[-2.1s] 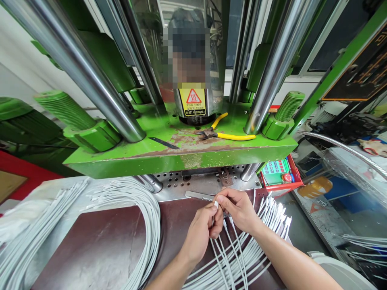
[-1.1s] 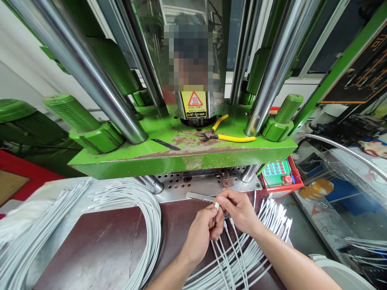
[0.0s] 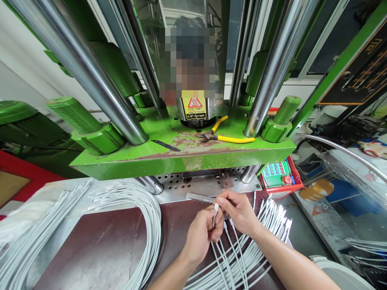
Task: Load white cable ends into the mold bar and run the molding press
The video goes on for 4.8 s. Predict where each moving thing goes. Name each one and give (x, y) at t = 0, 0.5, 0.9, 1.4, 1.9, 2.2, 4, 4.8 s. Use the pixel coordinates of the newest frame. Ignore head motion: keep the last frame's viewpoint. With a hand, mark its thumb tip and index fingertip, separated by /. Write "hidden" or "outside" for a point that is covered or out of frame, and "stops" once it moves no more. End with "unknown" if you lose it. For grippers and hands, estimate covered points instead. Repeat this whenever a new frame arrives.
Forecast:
yellow-handled cutting pliers: (218, 136) (218, 136) (218, 136) (218, 136) (218, 136) (218, 136) outside (255, 289)
white cable with molded connector: (216, 209) (216, 208) (216, 209) (215, 210) (211, 208) (206, 203) outside outside
left hand: (215, 209)/(217, 223) (215, 206)/(213, 221) (215, 209)/(215, 224) (213, 203)/(217, 221) (213, 203)/(218, 213) (207, 195)/(216, 195) outside/(281, 287) outside
right hand: (218, 198)/(217, 207) (219, 198)/(217, 207) (218, 199)/(217, 207) (218, 198)/(217, 206) (225, 185)/(216, 190) (239, 191)/(230, 188) outside outside/(293, 282)

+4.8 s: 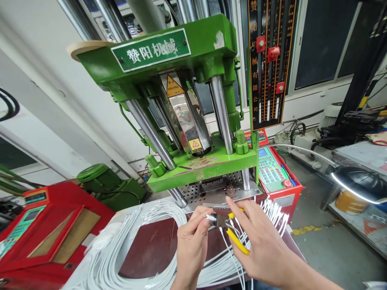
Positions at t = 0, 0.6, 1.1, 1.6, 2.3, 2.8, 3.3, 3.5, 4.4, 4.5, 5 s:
yellow-handled cutting pliers: (231, 229) (233, 227) (232, 228) (232, 226) (228, 226) (226, 224) (227, 224) (225, 226) (246, 235) (240, 232) (224, 230)
white cable with molded connector: (213, 218) (214, 218) (214, 217) (215, 218) (210, 218) (208, 218) (209, 218) (205, 219) (201, 220) (202, 219) (202, 222)
left hand: (209, 218)/(214, 214) (211, 216)/(217, 217) (212, 215)/(218, 216) (211, 220)/(216, 212) (208, 219)/(212, 212) (206, 219)/(210, 212) (206, 219)/(211, 214) (203, 220)/(210, 220) (195, 221)/(194, 213) (195, 220)/(196, 215) (197, 223)/(200, 218)
right hand: (238, 239)/(228, 201) (244, 236)/(227, 206) (238, 242)/(224, 211) (240, 238)/(228, 203) (232, 237)/(223, 204) (231, 236)/(221, 204) (231, 235)/(220, 205) (230, 236)/(219, 208) (233, 238)/(232, 207) (231, 239)/(227, 210) (227, 241)/(216, 208)

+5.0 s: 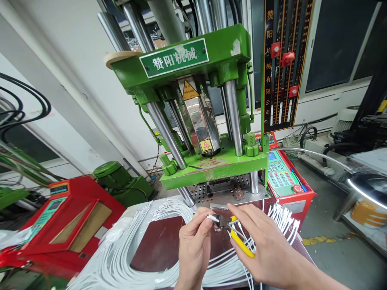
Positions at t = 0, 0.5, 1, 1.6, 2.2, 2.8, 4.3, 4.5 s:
left hand: (211, 219)/(214, 215) (212, 220)/(216, 216) (214, 215)/(219, 216) (214, 214)/(218, 218) (215, 220)/(218, 214) (216, 220)/(218, 214) (219, 216)/(223, 216) (218, 215)/(222, 218)
right hand: (239, 239)/(228, 207) (243, 240)/(229, 207) (243, 240)/(229, 215) (241, 235)/(236, 204) (240, 238)/(231, 204) (245, 238)/(230, 209) (231, 251)/(232, 250) (231, 256)/(236, 260)

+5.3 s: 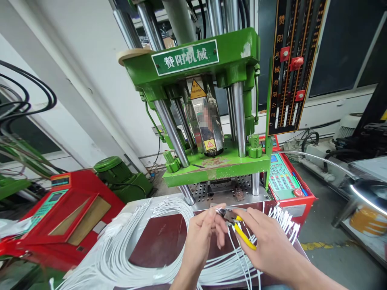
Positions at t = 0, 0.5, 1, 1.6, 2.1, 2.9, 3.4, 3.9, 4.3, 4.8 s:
yellow-handled cutting pliers: (238, 225) (231, 237) (237, 224) (236, 223) (236, 224) (235, 220) (236, 229) (234, 222) (233, 226) (236, 229)
white cable with molded connector: (220, 212) (221, 208) (223, 209) (225, 202) (224, 202) (222, 201) (222, 203) stops
left hand: (215, 207)/(225, 203) (211, 210)/(221, 204) (215, 210)/(224, 204) (217, 208)/(224, 201) (218, 210)/(222, 199) (218, 213)/(223, 200) (214, 213)/(219, 201) (216, 215)/(220, 200) (216, 213)/(221, 202) (214, 212)/(219, 202)
right hand: (242, 234)/(233, 212) (229, 255)/(229, 246) (246, 232)/(234, 211) (237, 236)/(231, 208) (234, 237)/(235, 235) (241, 229)/(232, 205) (241, 234)/(223, 242) (240, 230)/(233, 202) (232, 239)/(225, 217) (239, 239)/(230, 248)

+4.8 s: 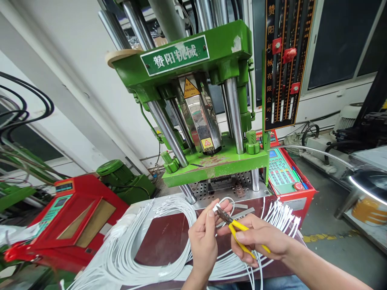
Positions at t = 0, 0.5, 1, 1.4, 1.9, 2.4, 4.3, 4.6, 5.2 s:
yellow-handled cutting pliers: (233, 226) (233, 219) (234, 224) (234, 226) (234, 220) (238, 225) hidden (347, 258) (298, 193)
white cable with molded connector: (220, 203) (219, 200) (220, 202) (220, 205) (222, 202) (225, 202) (227, 202) (244, 199) (277, 205)
left hand: (212, 210)/(217, 200) (216, 213)/(218, 199) (212, 213)/(218, 200) (211, 213)/(218, 202) (215, 213)/(220, 201) (213, 209)/(221, 200) (217, 187)/(228, 195) (245, 194)/(246, 197) (280, 211)/(282, 209)
right hand: (236, 235)/(229, 244) (236, 228)/(229, 202) (234, 241)/(235, 248) (237, 241)/(226, 245) (237, 230)/(230, 206) (233, 241)/(240, 243) unknown

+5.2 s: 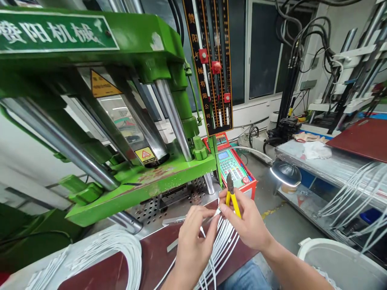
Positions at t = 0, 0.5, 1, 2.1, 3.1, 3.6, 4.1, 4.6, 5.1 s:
yellow-handled cutting pliers: (232, 197) (223, 195) (213, 204) (216, 227) (217, 223) (217, 221) (217, 231) (216, 224) (214, 229)
white cable with molded connector: (215, 215) (211, 218) (203, 227) (195, 221) (196, 217) stops
left hand: (219, 220)/(220, 217) (211, 226)/(219, 231) (201, 236)/(209, 249) (191, 230)/(200, 236) (194, 223)/(199, 239) (197, 222)/(196, 243) (197, 223)/(200, 240) (197, 222)/(200, 239) (195, 222)/(200, 232)
right hand: (221, 205)/(220, 199) (215, 205)/(213, 199) (207, 211)/(204, 208) (219, 237)/(211, 217) (221, 227)/(213, 204) (221, 225)/(213, 201) (214, 249)/(213, 245) (216, 230)/(213, 205) (209, 244)/(210, 234)

